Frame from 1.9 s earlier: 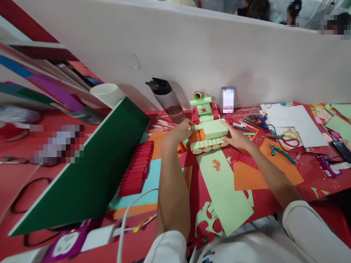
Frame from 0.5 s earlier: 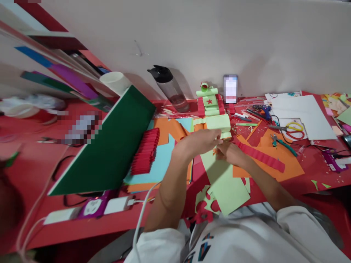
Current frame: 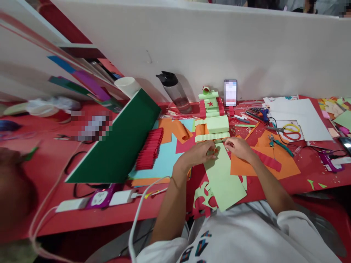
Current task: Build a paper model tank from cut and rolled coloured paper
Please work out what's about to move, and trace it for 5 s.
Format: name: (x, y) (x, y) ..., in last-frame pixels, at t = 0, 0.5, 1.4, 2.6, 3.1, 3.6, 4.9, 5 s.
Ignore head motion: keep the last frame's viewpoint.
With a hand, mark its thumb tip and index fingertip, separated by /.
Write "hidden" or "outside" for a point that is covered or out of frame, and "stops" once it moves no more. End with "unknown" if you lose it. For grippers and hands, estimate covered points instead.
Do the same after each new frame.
small orange paper cutout: hidden hidden hidden hidden (221, 147) (222, 146) (231, 136) (231, 136)
light green paper sheet: (224, 179) (225, 180) (234, 173) (233, 177) stops
left hand: (215, 156)/(212, 153) (212, 156)/(210, 156) (211, 149)/(212, 149) (214, 152)/(211, 154) (216, 150)/(218, 152) (220, 148)/(218, 150) (203, 128)/(203, 124) (203, 128)/(203, 125)
right hand: (226, 146)/(225, 148) (214, 171)/(216, 157) (221, 177)/(213, 172) (222, 167)/(216, 167) (221, 152)/(220, 149) (224, 148)/(223, 145) (231, 139)/(230, 138) (230, 139)/(230, 139)

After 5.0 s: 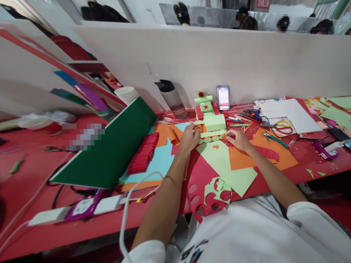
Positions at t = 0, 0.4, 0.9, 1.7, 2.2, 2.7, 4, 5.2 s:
scissors with red and yellow handles: (279, 126) (279, 126) (279, 126) (279, 126) (279, 126) (279, 126) (276, 127) (232, 133)
small orange paper cutout: (227, 134) (221, 139) (221, 138) (223, 136) (223, 135) (223, 138) (224, 141) (224, 138)
left hand: (198, 129)/(198, 127) (218, 141)/(218, 140) (217, 140)/(221, 141) (222, 138)/(222, 135) (222, 135)/(220, 139) (224, 138)/(219, 143) (225, 141)/(223, 145) (226, 137)/(222, 143)
right hand: (226, 137)/(225, 137) (223, 141)/(224, 138) (223, 140)/(223, 136) (223, 137)/(225, 137) (223, 135)/(224, 136) (236, 126)/(236, 126) (280, 130)/(278, 123) (223, 138)/(230, 135)

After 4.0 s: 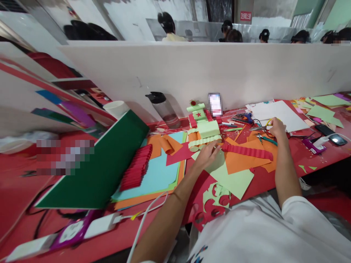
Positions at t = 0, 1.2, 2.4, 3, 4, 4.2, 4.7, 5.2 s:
scissors with red and yellow handles: (268, 127) (224, 137) (218, 142) (219, 143) (215, 141) stops
small orange paper cutout: (219, 145) (219, 142) (206, 138) (210, 138) (207, 137) stops
left hand: (220, 146)/(219, 150) (220, 142)/(218, 148) (205, 134)/(206, 140) stops
right hand: (272, 130)/(270, 124) (218, 143)/(225, 139) (219, 152)/(224, 149) (221, 149)/(225, 151) (219, 146)/(222, 152) (219, 146)/(224, 152) (220, 150)/(222, 152) (221, 149)/(223, 153)

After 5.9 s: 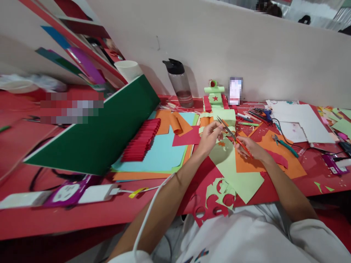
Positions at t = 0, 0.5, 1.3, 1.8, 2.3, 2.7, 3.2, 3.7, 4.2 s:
scissors with red and yellow handles: (234, 136) (234, 136) (234, 136) (234, 136) (234, 136) (234, 136) (234, 136) (247, 130) (249, 129)
small orange paper cutout: (224, 127) (225, 127) (225, 126) (225, 127) (225, 126) (225, 127) (225, 127) (234, 139) (235, 137)
left hand: (225, 126)/(221, 132) (225, 126)/(222, 131) (225, 124)/(222, 131) (225, 124)/(223, 131) (224, 123)/(222, 131) (225, 124)/(222, 132) (225, 124)/(221, 132) (237, 138)/(233, 143) (239, 140)/(234, 142)
right hand: (236, 146)/(237, 147) (234, 145)/(237, 147) (235, 144)/(237, 148) (233, 143)/(237, 148) (233, 142)/(234, 148) (233, 140)/(234, 147) (232, 142)/(234, 147) (234, 137)/(240, 137) (236, 137)/(242, 135)

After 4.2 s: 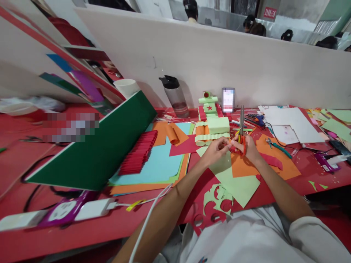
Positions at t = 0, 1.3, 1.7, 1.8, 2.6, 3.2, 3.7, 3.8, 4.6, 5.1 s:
scissors with red and yellow handles: (241, 134) hidden (227, 143) (227, 143) (230, 140) (239, 135) (240, 135) (240, 135) (229, 141) (227, 142)
small orange paper cutout: (229, 142) (216, 133) (216, 132) (216, 132) (216, 132) (228, 142) (228, 142) (228, 142) (218, 133) (215, 133)
left hand: (233, 145)/(229, 147) (217, 130)/(215, 136) (218, 130)/(215, 137) (218, 130)/(215, 137) (218, 131)/(216, 136) (232, 142)/(229, 145) (231, 142)/(228, 145) (231, 142)/(228, 145) (218, 131)/(215, 136) (216, 131)/(212, 135)

